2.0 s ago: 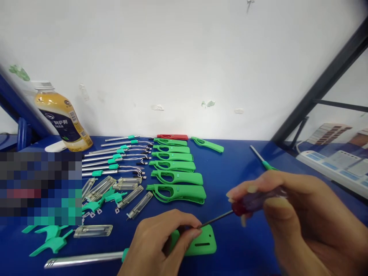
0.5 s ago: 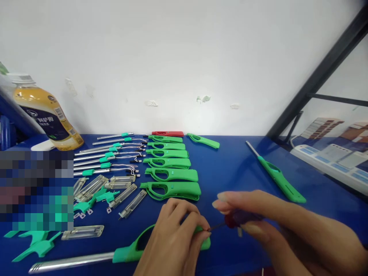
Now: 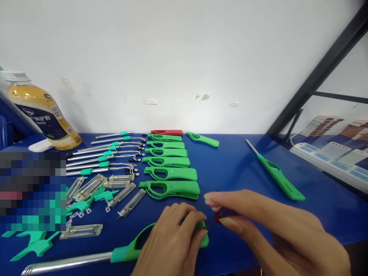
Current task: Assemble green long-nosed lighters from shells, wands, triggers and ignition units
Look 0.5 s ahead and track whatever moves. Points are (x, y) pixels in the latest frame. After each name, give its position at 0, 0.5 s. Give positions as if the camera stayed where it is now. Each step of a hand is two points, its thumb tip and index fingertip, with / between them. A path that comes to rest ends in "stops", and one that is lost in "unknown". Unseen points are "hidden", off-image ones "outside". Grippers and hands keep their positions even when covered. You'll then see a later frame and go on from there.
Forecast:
red-handled screwdriver: (220, 215) (215, 204)
left hand: (196, 226)/(207, 220) (188, 245)/(197, 225)
right hand: (223, 213)/(210, 202) (216, 204)/(200, 187)

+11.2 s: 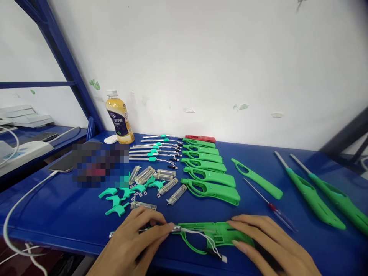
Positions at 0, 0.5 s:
right hand: (238, 242)/(228, 224) (221, 265)/(221, 240)

